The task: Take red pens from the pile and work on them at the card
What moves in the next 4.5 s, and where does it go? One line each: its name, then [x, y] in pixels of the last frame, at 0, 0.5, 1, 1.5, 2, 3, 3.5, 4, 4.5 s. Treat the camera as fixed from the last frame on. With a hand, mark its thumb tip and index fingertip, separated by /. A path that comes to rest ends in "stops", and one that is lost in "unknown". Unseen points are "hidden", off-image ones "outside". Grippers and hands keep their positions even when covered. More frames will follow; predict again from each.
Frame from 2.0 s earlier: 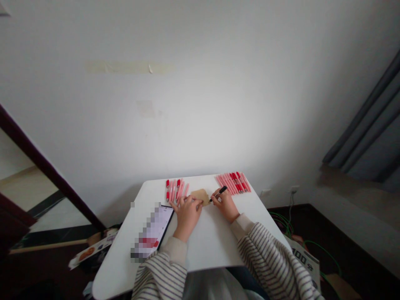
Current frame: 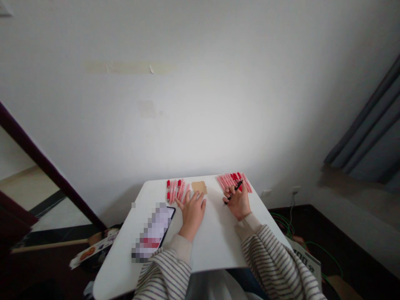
black marker pen: [234, 190] [228, 186] [241, 177] [243, 176] [243, 177] [240, 182] stops
pink-red pen barrel: [187, 189] [187, 189] [187, 189] [187, 189] [187, 189] [197, 189] [205, 192] stops
left hand: [205, 200]/[205, 194] [212, 198]/[213, 193] [228, 191]/[229, 185] [234, 186]/[236, 182] [226, 187]/[227, 182] [194, 193]/[192, 192] [203, 195]/[202, 192] [197, 193]/[198, 192] [196, 193]/[197, 194]
right hand: [243, 181]/[236, 194] [228, 186]/[225, 184] [240, 182]/[240, 180] [241, 179]/[241, 179] [239, 180]/[238, 177] [213, 191]/[209, 186] [215, 191]/[211, 188] [219, 189]/[216, 189] [218, 191]/[216, 185]

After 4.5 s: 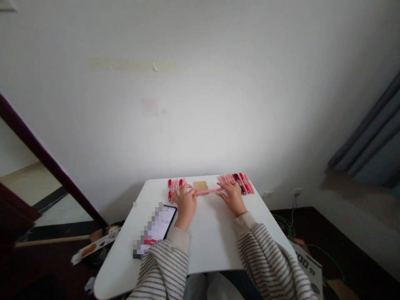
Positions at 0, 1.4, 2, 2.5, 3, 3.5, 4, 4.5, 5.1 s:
pink-red pen barrel: [204, 193] [204, 193] [204, 193] [204, 192] [200, 192] [193, 191] [189, 195] hidden hidden
pink-red pen cap section: hidden hidden hidden hidden [219, 190] [221, 186] [219, 187] [217, 192] [214, 197]
thin white pen refill: hidden hidden hidden hidden [211, 190] [204, 185] [190, 187] stops
left hand: [196, 193]/[197, 193] [196, 193]/[197, 194] [197, 193]/[197, 193] [196, 193]/[197, 193] [195, 192]/[196, 193] [189, 191]/[189, 192] [189, 197]/[184, 197] [196, 198]/[193, 193] [204, 201]/[202, 199]
right hand: [218, 190]/[216, 185] [219, 190]/[218, 191] [217, 191]/[218, 188] [217, 191]/[217, 188] [221, 189]/[219, 188] [225, 186]/[224, 185] [223, 187]/[222, 187] [218, 191]/[217, 190] [215, 195]/[213, 194]

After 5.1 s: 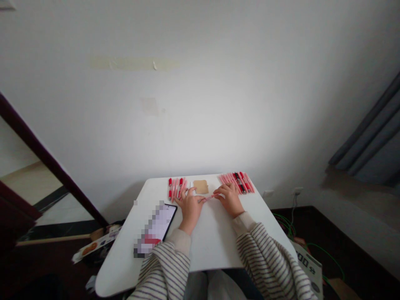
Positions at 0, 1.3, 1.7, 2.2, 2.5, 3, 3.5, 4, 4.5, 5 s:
pink-red pen barrel: hidden hidden hidden hidden hidden hidden [190, 194] [199, 193] [198, 193] [191, 194]
thin white pen refill: [191, 185] [191, 185] [191, 185] [191, 185] [191, 185] [191, 185] [190, 186] [207, 189] [209, 192] [211, 189]
left hand: [204, 200]/[203, 199] [202, 199]/[201, 200] [200, 200]/[199, 202] [201, 200]/[200, 200] [204, 201]/[202, 200] [203, 200]/[201, 199] [190, 197]/[186, 197] [197, 195]/[196, 194] [196, 195]/[196, 194] [191, 194]/[187, 196]
right hand: [215, 195]/[213, 194] [216, 195]/[216, 194] [213, 197]/[215, 193] [207, 199]/[206, 199] [211, 195]/[207, 196] [211, 194]/[206, 194] [214, 194]/[210, 192] [215, 191]/[211, 185] [216, 191]/[214, 190] [219, 191]/[216, 190]

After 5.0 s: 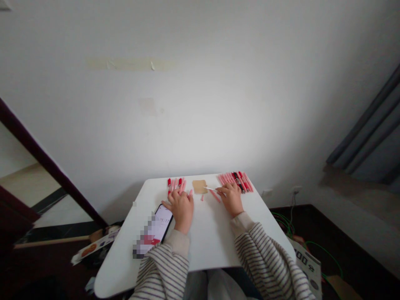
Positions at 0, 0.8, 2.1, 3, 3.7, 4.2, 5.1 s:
thin white pen refill: [210, 189] [205, 193] [201, 198] [201, 200] [206, 201] [203, 199] [203, 199]
small pink pen tip: [202, 199] [202, 199] [202, 199] [202, 199] [209, 201] stops
left hand: [190, 194]/[187, 196] [197, 197]/[196, 193] [192, 198]/[192, 195] [193, 197]/[193, 196] [204, 202]/[202, 200] [200, 205]/[199, 206] [198, 207]/[193, 194]
right hand: [218, 191]/[215, 190] [214, 193]/[213, 192] [210, 193]/[208, 192] [207, 192]/[202, 191] [208, 193]/[205, 190] [211, 191]/[208, 188] [222, 194]/[216, 188]

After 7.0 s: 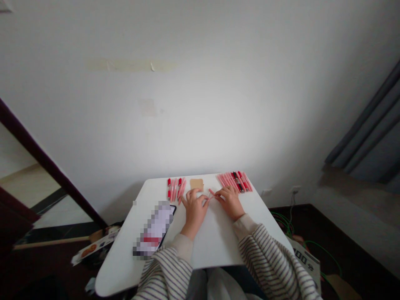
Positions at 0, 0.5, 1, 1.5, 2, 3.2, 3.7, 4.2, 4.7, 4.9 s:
pink-red pen cap section: [212, 193] [212, 193] [212, 193] [212, 193] [213, 194] [214, 193] [213, 193] [210, 197] [218, 186] [220, 186]
thin white pen refill: [209, 198] [210, 199] [211, 199] [210, 199] [210, 207] [210, 207] [210, 207] [210, 207] [211, 203] [211, 203]
left hand: [208, 201]/[208, 200] [208, 200]/[208, 199] [208, 200]/[208, 199] [208, 200]/[208, 199] [204, 198]/[204, 198] [202, 198]/[202, 197] [201, 197]/[202, 195] [204, 197]/[204, 198] [211, 205]/[207, 202] [211, 208]/[207, 206]
right hand: [216, 195]/[214, 196] [215, 196]/[214, 197] [213, 197]/[211, 196] [214, 196]/[211, 196] [217, 197]/[215, 194] [218, 196]/[216, 194] [221, 192]/[217, 191] [217, 194]/[213, 193] [221, 190]/[218, 188] [221, 191]/[219, 189]

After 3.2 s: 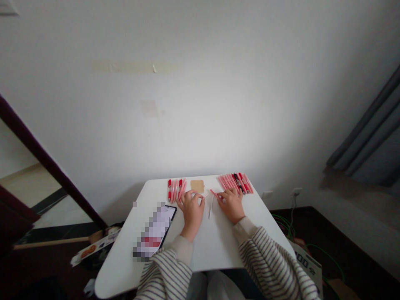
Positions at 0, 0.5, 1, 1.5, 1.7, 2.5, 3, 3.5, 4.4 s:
pink-red pen cap section: [214, 194] [214, 194] [211, 198] [219, 188] [221, 188] [218, 191] [218, 191] [217, 192] [211, 196]
thin white pen refill: [210, 209] [210, 209] [210, 209] [212, 204] [212, 204] [209, 196] [205, 194] [206, 196] [203, 195]
left hand: [202, 199]/[203, 199] [202, 198]/[202, 196] [205, 199]/[204, 199] [212, 207]/[207, 204] [211, 209]/[208, 207] [202, 201]/[203, 200] [198, 198]/[199, 198] [197, 199]/[199, 198] [201, 197]/[200, 193]
right hand: [218, 197]/[216, 195] [221, 193]/[217, 192] [218, 196]/[214, 195] [221, 192]/[219, 189] [222, 192]/[219, 190] [220, 193]/[218, 192] [224, 191]/[220, 190] [225, 191]/[220, 190] [217, 196]/[214, 196]

